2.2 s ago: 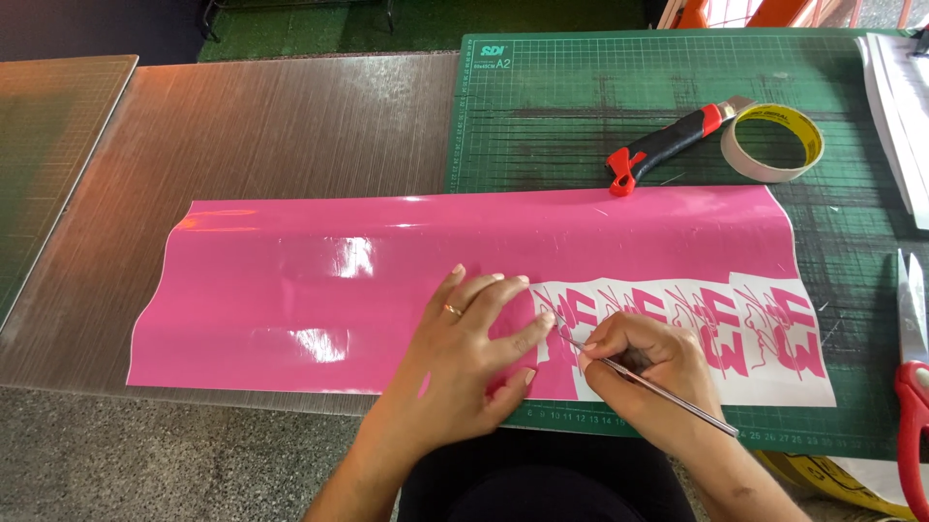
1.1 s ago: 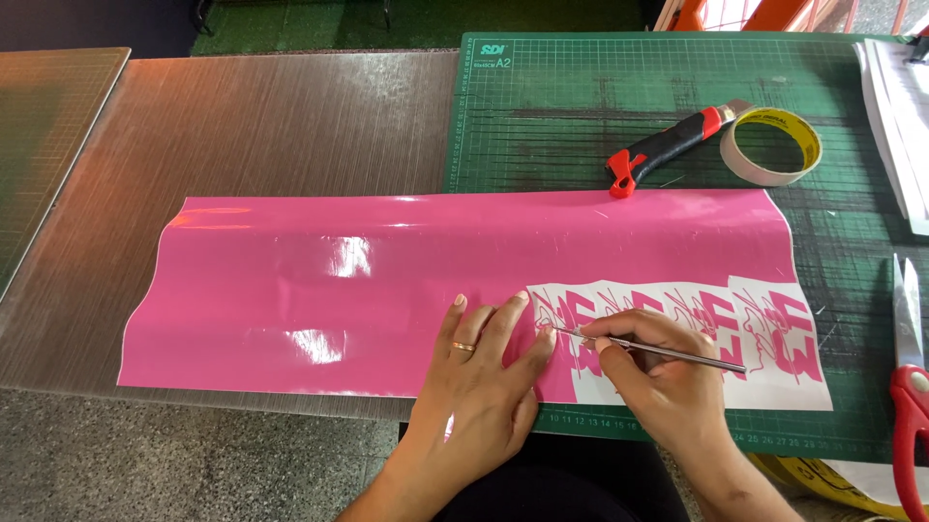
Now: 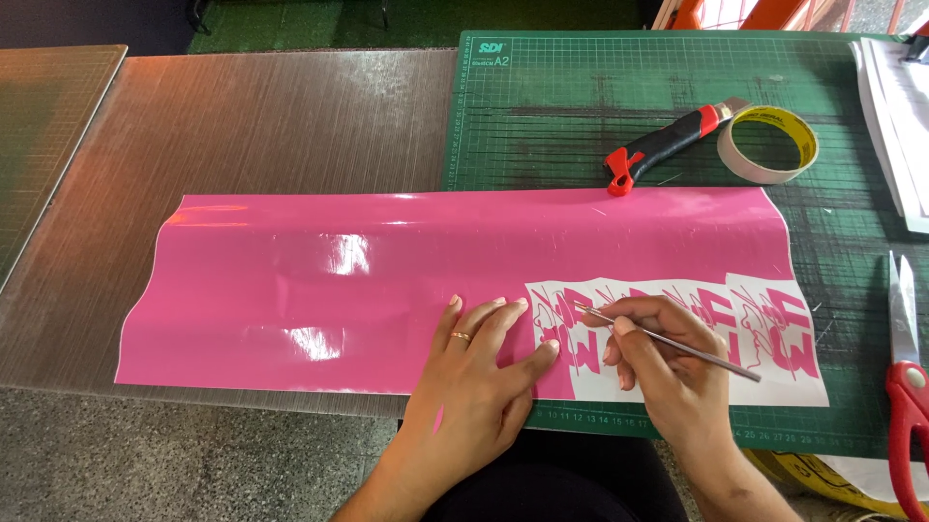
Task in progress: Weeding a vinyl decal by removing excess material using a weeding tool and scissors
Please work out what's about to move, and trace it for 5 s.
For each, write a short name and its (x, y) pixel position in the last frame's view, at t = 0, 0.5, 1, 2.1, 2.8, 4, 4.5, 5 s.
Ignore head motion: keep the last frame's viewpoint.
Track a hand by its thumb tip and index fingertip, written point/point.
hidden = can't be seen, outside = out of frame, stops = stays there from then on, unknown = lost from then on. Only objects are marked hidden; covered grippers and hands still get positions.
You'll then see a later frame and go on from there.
metal weeding pick: (665, 341) (668, 357) (679, 351) (670, 358) (669, 359) (673, 365) (674, 364) (665, 367)
left hand: (524, 378)/(550, 352) (525, 379)/(553, 366) (516, 383)/(552, 377) (508, 389)/(560, 384) (505, 391)/(559, 390) (511, 388)/(538, 392) (522, 389)/(526, 395) (527, 389)/(530, 394)
right hand: (619, 327)/(600, 323) (606, 339)/(586, 325) (615, 345)/(594, 343) (605, 350)/(587, 348) (604, 352)/(585, 350) (605, 359)/(585, 361) (605, 360)/(587, 362) (600, 358)/(578, 360)

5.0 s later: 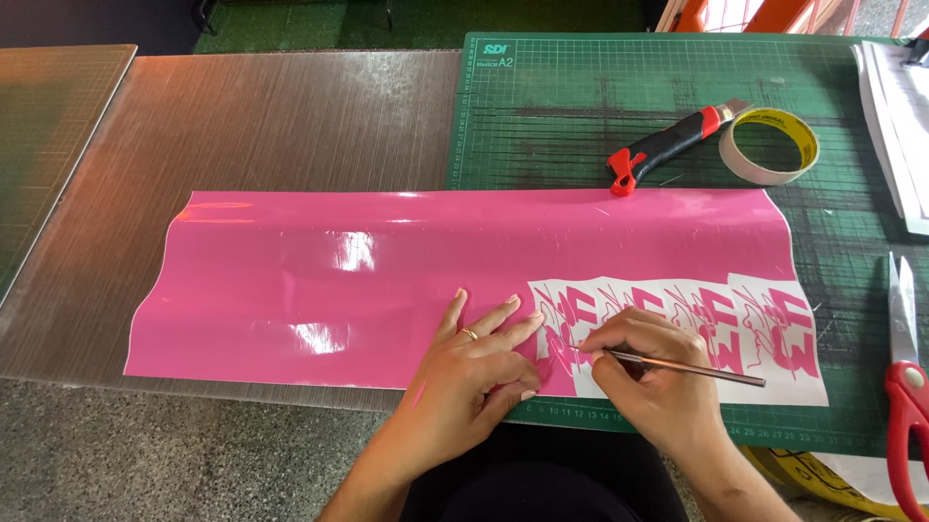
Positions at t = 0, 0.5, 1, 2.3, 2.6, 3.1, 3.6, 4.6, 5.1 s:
metal weeding pick: (666, 364) (660, 365) (671, 371) (685, 388) (685, 380) (644, 411) (678, 412) hidden hidden
pink vinyl scrap: (555, 376) (555, 377) (556, 377) (552, 413) (549, 413) (540, 417) (576, 410) (660, 354) hidden
left hand: (529, 385)/(532, 390) (527, 385)/(532, 391) (529, 389)/(532, 397) (532, 431)/(533, 438) (526, 438)/(523, 444) (508, 440)/(514, 442) (515, 377)/(532, 329) (504, 357)/(533, 324) (491, 352)/(517, 305)
right hand: (602, 355)/(581, 356) (597, 355)/(575, 350) (605, 365)/(583, 364) (630, 419)/(613, 421) (628, 403)/(611, 408) (569, 420)/(578, 399) (596, 403)/(645, 405) (700, 362)/(723, 382) unknown

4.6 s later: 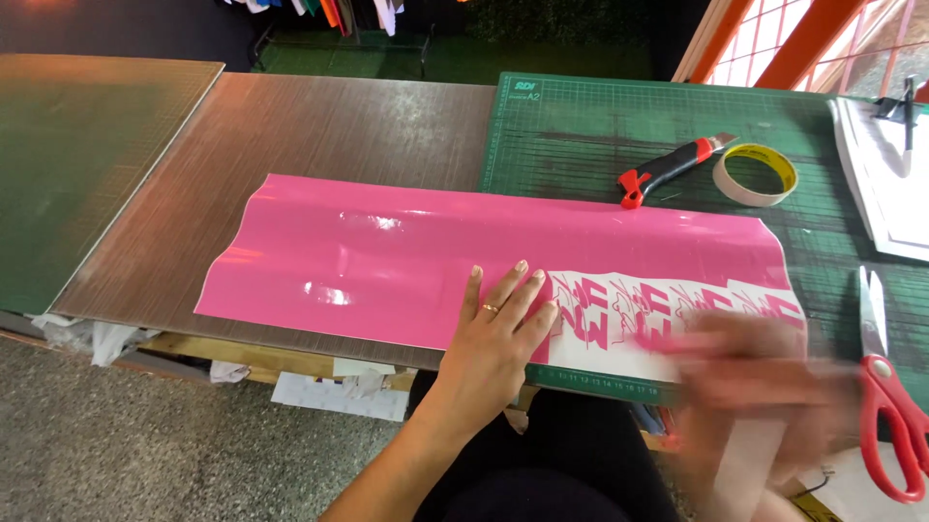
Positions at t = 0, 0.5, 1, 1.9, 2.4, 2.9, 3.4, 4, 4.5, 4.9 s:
left hand: (523, 331)/(549, 304) (510, 331)/(537, 290) (514, 335)/(545, 290) (518, 345)/(554, 297) (516, 347)/(554, 299) (519, 346)/(563, 306) (517, 344)/(562, 304) (519, 345)/(563, 305) (518, 342)/(557, 286) (515, 335)/(564, 280)

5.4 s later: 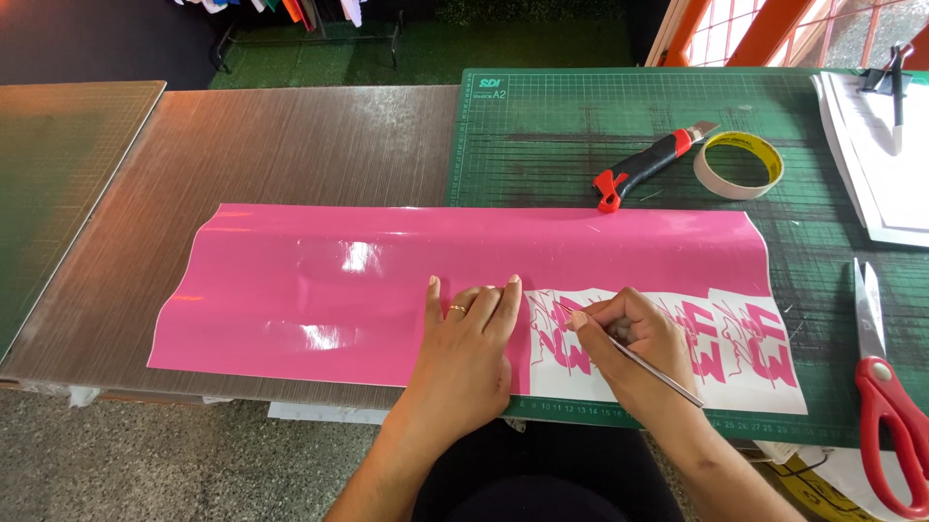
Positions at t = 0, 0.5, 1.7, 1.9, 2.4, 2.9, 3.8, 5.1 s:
metal weeding pick: (633, 357) (572, 459) (663, 363) (633, 363) (622, 366) (616, 374) (638, 370) (598, 361)
left hand: (494, 356)/(513, 281) (521, 331)/(521, 304) (515, 362)/(548, 316) (515, 369)/(547, 318) (519, 361)/(548, 320) (518, 359)/(550, 315) (508, 368)/(545, 309) (515, 362)/(553, 315)
right hand: (573, 318)/(589, 335) (521, 424)/(482, 406) (593, 328)/(611, 340) (582, 329)/(594, 343) (579, 336)/(590, 346) (576, 336)/(587, 348) (579, 334)/(594, 354) (568, 325)/(559, 313)

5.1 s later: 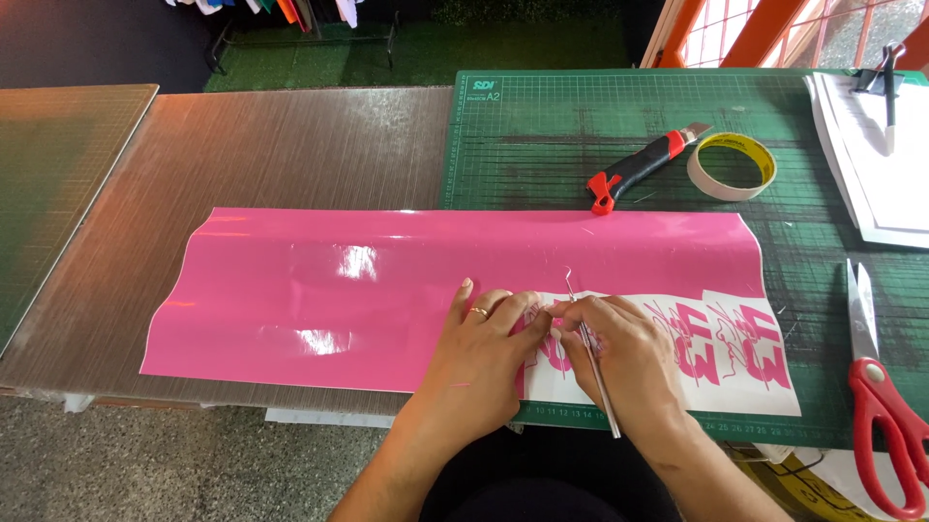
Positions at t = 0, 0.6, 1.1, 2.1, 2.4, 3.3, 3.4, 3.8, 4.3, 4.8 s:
metal weeding pick: (594, 362) (611, 359) (616, 361) (665, 338) (661, 333) stops
left hand: (511, 364)/(548, 316) (511, 365)/(545, 318) (507, 360)/(549, 323) (500, 355)/(550, 326) (501, 355)/(549, 326) (552, 338)/(557, 321) (549, 328)/(552, 322) stops
right hand: (564, 326)/(554, 315) (579, 332)/(579, 332) (584, 339)/(577, 333) (617, 345)/(599, 332) (613, 336)/(594, 326) stops

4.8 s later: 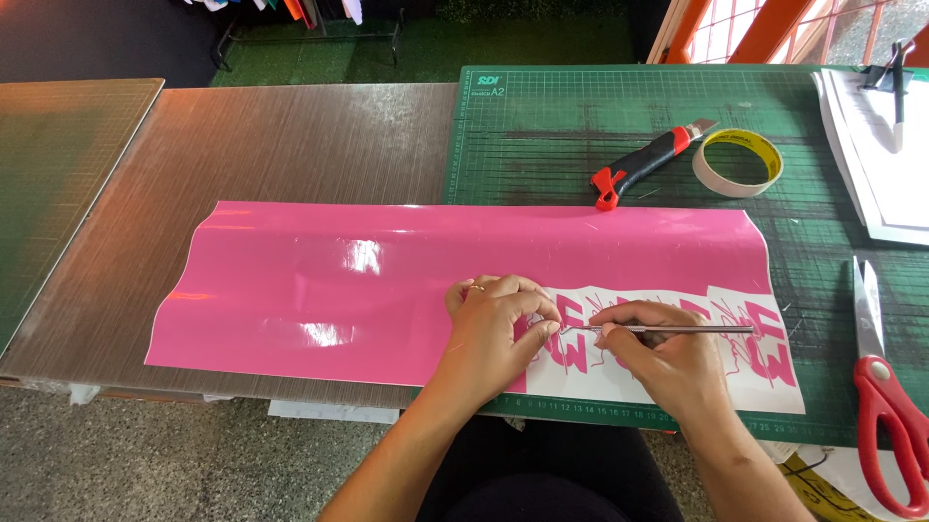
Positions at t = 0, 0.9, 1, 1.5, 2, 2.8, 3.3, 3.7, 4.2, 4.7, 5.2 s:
metal weeding pick: (659, 329) (676, 325) (670, 323) (660, 327) (660, 325) (660, 328) (662, 325) (666, 349) (614, 348) (676, 336) (620, 320)
left hand: (550, 327)/(556, 323) (551, 334)/(557, 331) (550, 335)/(556, 332) (551, 335)/(557, 332) (554, 343)/(558, 340) (553, 347)/(557, 346) (552, 347)/(558, 343) (562, 343)/(559, 342) (558, 343)/(563, 350) (523, 336)/(548, 317) (504, 334)/(544, 312)
right hand: (612, 330)/(595, 320) (623, 328)/(609, 322) (624, 318)/(606, 313) (615, 322)/(598, 321) (614, 323)/(596, 324) (612, 323)/(595, 326) (613, 322)/(594, 323) (626, 313)/(594, 287) (585, 333)/(570, 326) (620, 310)/(610, 299) (554, 320)/(559, 290)

